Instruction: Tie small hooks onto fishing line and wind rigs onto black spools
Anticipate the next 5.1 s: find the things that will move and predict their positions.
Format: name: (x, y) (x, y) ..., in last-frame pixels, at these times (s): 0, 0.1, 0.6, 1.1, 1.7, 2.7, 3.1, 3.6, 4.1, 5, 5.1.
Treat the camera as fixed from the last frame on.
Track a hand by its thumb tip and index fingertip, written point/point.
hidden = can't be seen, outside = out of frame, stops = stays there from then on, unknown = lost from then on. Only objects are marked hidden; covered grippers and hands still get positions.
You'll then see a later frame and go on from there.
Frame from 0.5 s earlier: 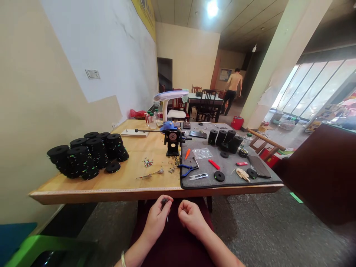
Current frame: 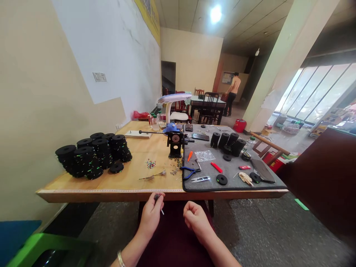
bunch of dark line stoppers with white stem: (159, 200) (157, 202) (155, 209) (164, 209) (167, 203) hidden hidden hidden (164, 175) stops
left hand: (164, 196)/(164, 196) (163, 197)/(164, 196) (164, 200)/(163, 205) (175, 201)/(174, 206) (177, 200)/(176, 207) (170, 171)/(171, 173) (175, 172)/(173, 171) (174, 168)/(175, 170) (177, 205)/(174, 205) stops
right hand: (185, 214)/(186, 215) (185, 211)/(186, 213) (185, 203)/(188, 208) (181, 210)/(181, 216) (174, 203)/(177, 206) (187, 199)/(190, 205) (186, 199)/(190, 205) (188, 200)/(189, 206) (177, 211)/(180, 217) stops

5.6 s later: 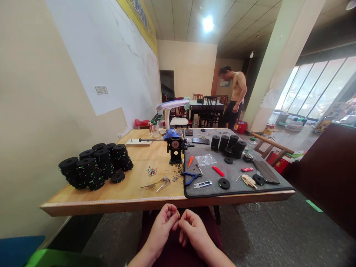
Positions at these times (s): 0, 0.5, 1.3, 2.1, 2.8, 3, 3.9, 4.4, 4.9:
left hand: (180, 213)/(176, 212) (179, 212)/(176, 212) (179, 214)/(177, 211) (180, 216)/(179, 217) (168, 198)/(164, 204) (166, 198)/(163, 204) (177, 209)/(174, 216) (163, 198)/(160, 203) (160, 200)/(158, 205)
right hand: (177, 218)/(181, 224) (176, 219)/(180, 224) (178, 216)/(181, 223) (181, 219)/(182, 225) (189, 217)/(188, 221) (193, 217)/(191, 221) (176, 217)/(178, 223) (192, 196)/(194, 201) (191, 197)/(194, 203)

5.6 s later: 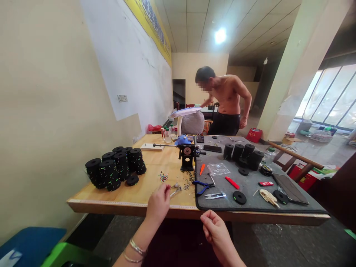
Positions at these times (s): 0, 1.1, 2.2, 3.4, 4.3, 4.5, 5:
bunch of dark line stoppers with white stem: (176, 191) (183, 212) (191, 231) (183, 223) (185, 226) (187, 227) (186, 229)
left hand: (167, 189)/(170, 189) (185, 208)/(184, 212) (194, 227)/(190, 231) (191, 222)/(188, 226) (191, 227)/(191, 229) (192, 227)/(193, 231) (194, 230)/(193, 233)
right hand: (201, 214)/(204, 221) (198, 217)/(201, 225) (192, 223)/(196, 229) (190, 230)/(193, 238) (192, 224)/(195, 232) (192, 223)/(194, 228) (196, 220)/(198, 227)

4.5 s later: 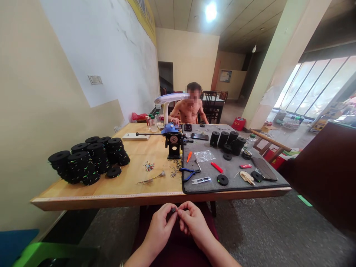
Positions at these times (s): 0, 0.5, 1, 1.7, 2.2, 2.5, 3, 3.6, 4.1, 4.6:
bunch of dark line stoppers with white stem: (172, 211) (172, 213) (172, 213) (170, 212) (167, 208) (164, 206) (157, 205) (165, 206) (162, 204) (164, 201)
left hand: (178, 211)/(179, 214) (180, 213)/(179, 216) (180, 213)/(179, 215) (180, 211)/(179, 214) (174, 204)/(174, 206) (169, 201)/(171, 204) (163, 201)/(165, 199) (174, 205)/(175, 201) (173, 201)/(172, 207) (175, 200)/(174, 207)
right hand: (178, 208)/(180, 211) (182, 204)/(184, 210) (184, 202)/(186, 210) (180, 206)/(183, 212) (182, 217)/(185, 219) (183, 217)/(184, 218) (183, 210)/(186, 213) (183, 211)/(185, 214) (181, 209)/(180, 213) (174, 200)/(172, 199)

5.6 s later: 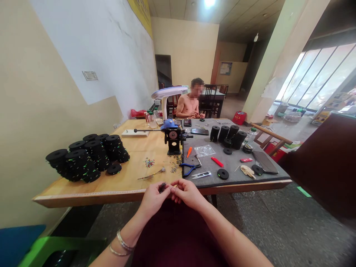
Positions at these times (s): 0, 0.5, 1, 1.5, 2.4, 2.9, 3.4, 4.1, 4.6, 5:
bunch of dark line stoppers with white stem: (162, 188) (162, 189) (166, 200) (175, 209) (174, 214) (174, 212) (161, 183) (171, 173) stops
thin brown wire bundle of rig parts: (145, 177) (145, 177) (145, 177) (145, 177) (145, 177) (145, 177) (145, 177) (148, 175) (159, 200) (175, 215)
left hand: (173, 187)/(172, 192) (174, 186)/(173, 191) (179, 200)/(180, 196) (188, 208)/(186, 209) (187, 214)/(183, 216) (186, 210)/(184, 215) (163, 186)/(167, 182) (145, 177)/(151, 170) (162, 192)/(159, 195) (179, 212)/(173, 213)
right hand: (169, 188)/(170, 188) (170, 191)/(172, 189) (181, 185)/(184, 188) (184, 187)/(186, 190) (196, 179)/(199, 181) (198, 180)/(200, 183) (195, 191)/(198, 195) (191, 199)/(194, 204) (185, 200)/(188, 205) (178, 202)/(182, 209)

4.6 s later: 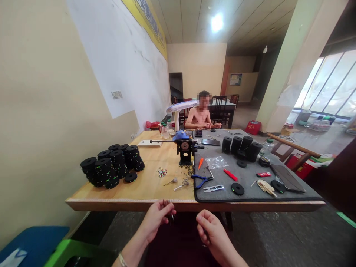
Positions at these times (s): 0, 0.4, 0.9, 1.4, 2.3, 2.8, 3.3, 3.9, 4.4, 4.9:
thin brown wire bundle of rig parts: (171, 211) (187, 230) (188, 232) (188, 236) (187, 225) (185, 225) (183, 222) (183, 222) (184, 219) (185, 220)
left hand: (174, 203)/(171, 207) (191, 227)/(185, 228) (194, 229)/(187, 232) (194, 229)/(189, 232) (191, 222)/(187, 225) (191, 220)/(188, 226) (188, 218)/(185, 222) (187, 218)/(183, 221) (185, 219)/(185, 223) (185, 221)/(187, 224)
right hand: (197, 214)/(200, 220) (190, 216)/(194, 224) (189, 218)/(193, 226) (188, 220)/(192, 227) (191, 220)/(194, 227) (189, 220)/(193, 228) (188, 224)/(192, 231) (188, 222)/(192, 230) (189, 221)/(193, 229) (190, 217)/(193, 225)

